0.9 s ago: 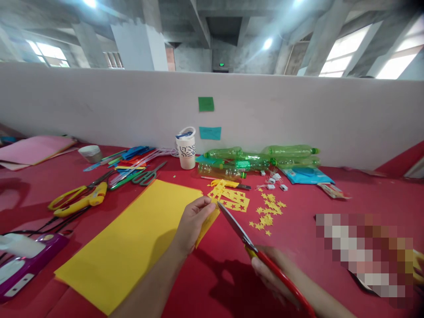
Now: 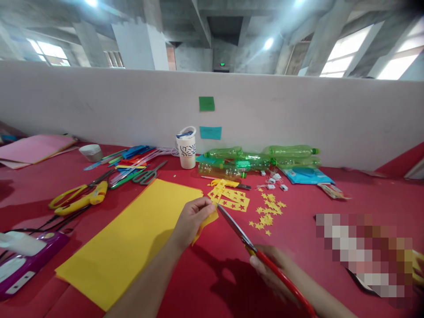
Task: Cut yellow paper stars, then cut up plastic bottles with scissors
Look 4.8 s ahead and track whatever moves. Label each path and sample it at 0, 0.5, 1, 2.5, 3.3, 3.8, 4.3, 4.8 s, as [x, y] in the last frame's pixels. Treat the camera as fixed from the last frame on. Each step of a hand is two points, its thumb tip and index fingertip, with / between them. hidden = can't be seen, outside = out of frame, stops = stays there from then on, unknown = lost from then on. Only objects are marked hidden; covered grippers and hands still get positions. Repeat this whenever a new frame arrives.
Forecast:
red-handled scissors: [255, 251] [264, 236] [256, 247] [255, 252] [256, 250] [254, 253] [251, 255] [249, 257]
yellow paper strip: [207, 222] [224, 204] [204, 211] [200, 202] [201, 207] [208, 224] [212, 227] [211, 226]
left hand: [215, 205]/[213, 214] [221, 216]/[220, 217] [217, 205]/[223, 219] [214, 206]/[215, 219] [212, 206]/[217, 219] [223, 211]/[228, 234] stops
right hand: [247, 259]/[262, 272] [252, 245]/[253, 266] [251, 252]/[261, 273] [249, 257]/[263, 274] [251, 255]/[262, 274] [251, 258]/[255, 280] unknown

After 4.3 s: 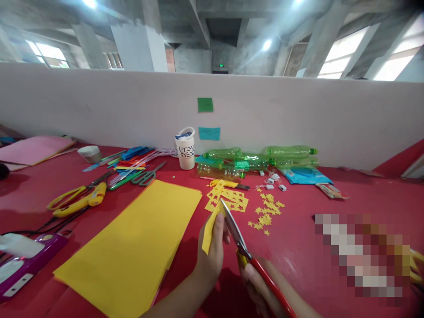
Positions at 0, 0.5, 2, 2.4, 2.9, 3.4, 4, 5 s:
yellow paper strip: [210, 228] [209, 227] [198, 193] [200, 190] [199, 190] [203, 190] stops
left hand: [221, 214]/[228, 235] [219, 213]/[227, 232] [209, 205]/[211, 211] [209, 203]/[214, 207] [209, 202]/[211, 211] [209, 205]/[212, 211] [209, 206]/[210, 212] [208, 207]/[209, 213]

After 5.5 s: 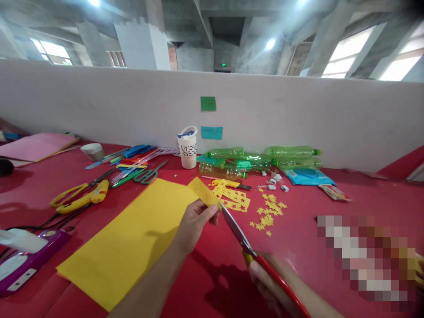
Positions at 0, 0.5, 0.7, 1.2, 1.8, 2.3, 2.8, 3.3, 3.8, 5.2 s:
yellow paper strip: [203, 193] [202, 196] [202, 196] [202, 196] [213, 190] [215, 192] [231, 193] [232, 196] [232, 196] [218, 191]

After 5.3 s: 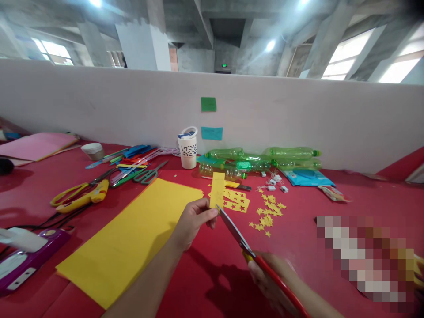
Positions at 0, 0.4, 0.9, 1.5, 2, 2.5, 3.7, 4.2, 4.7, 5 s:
yellow paper strip: [217, 191] [217, 192] [228, 195] [232, 201] [233, 218] [230, 222] [233, 216] [236, 208] [234, 205] [232, 207]

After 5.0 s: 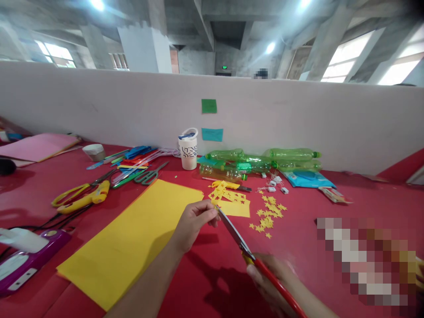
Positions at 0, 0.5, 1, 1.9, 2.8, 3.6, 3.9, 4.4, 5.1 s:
red-handled scissors: [253, 259] [268, 233] [275, 222] [266, 231] [257, 251] stops
yellow paper strip: [233, 208] [247, 245] [251, 247] [250, 243] [220, 209] [219, 211] [218, 212] [217, 214] [221, 215]
left hand: [216, 210]/[217, 220] [242, 242]/[241, 253] [242, 238]/[238, 252] [250, 245]/[248, 249] [218, 207]/[214, 215] [219, 207]/[217, 214] [218, 207]/[216, 213] [217, 208]/[214, 214] [219, 209]/[216, 220]
right hand: [246, 263]/[258, 280] [250, 242]/[259, 253] [268, 229]/[273, 233] [252, 241]/[263, 252] [249, 262]/[263, 273] [250, 258]/[261, 277] [249, 258]/[262, 277] [249, 259]/[263, 276] [249, 258]/[260, 277]

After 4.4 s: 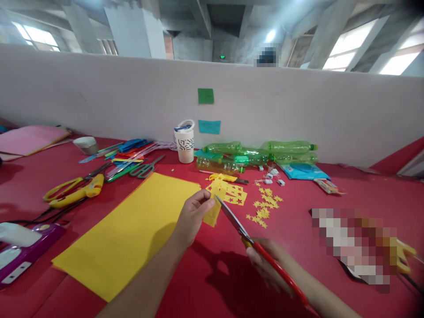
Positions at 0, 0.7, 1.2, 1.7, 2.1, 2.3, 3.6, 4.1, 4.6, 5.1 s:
yellow paper strip: [214, 206] [218, 206] [219, 208] [222, 208] [222, 208] [222, 209] [211, 200] [206, 194] stops
left hand: [214, 200]/[210, 205] [216, 200]/[213, 212] [216, 202]/[214, 212] [218, 202]/[216, 213] [218, 202]/[217, 212] [218, 202]/[217, 213] [207, 193]/[211, 199] [213, 196]/[219, 206] [212, 197]/[216, 210] [213, 198]/[216, 211]
right hand: [245, 248]/[259, 264] [245, 247]/[255, 264] [246, 250]/[255, 268] [247, 247]/[257, 274] [245, 247]/[256, 274] [243, 247]/[258, 273] [249, 241]/[253, 264] [246, 244]/[259, 269] [244, 249]/[252, 269] [243, 250]/[253, 270]

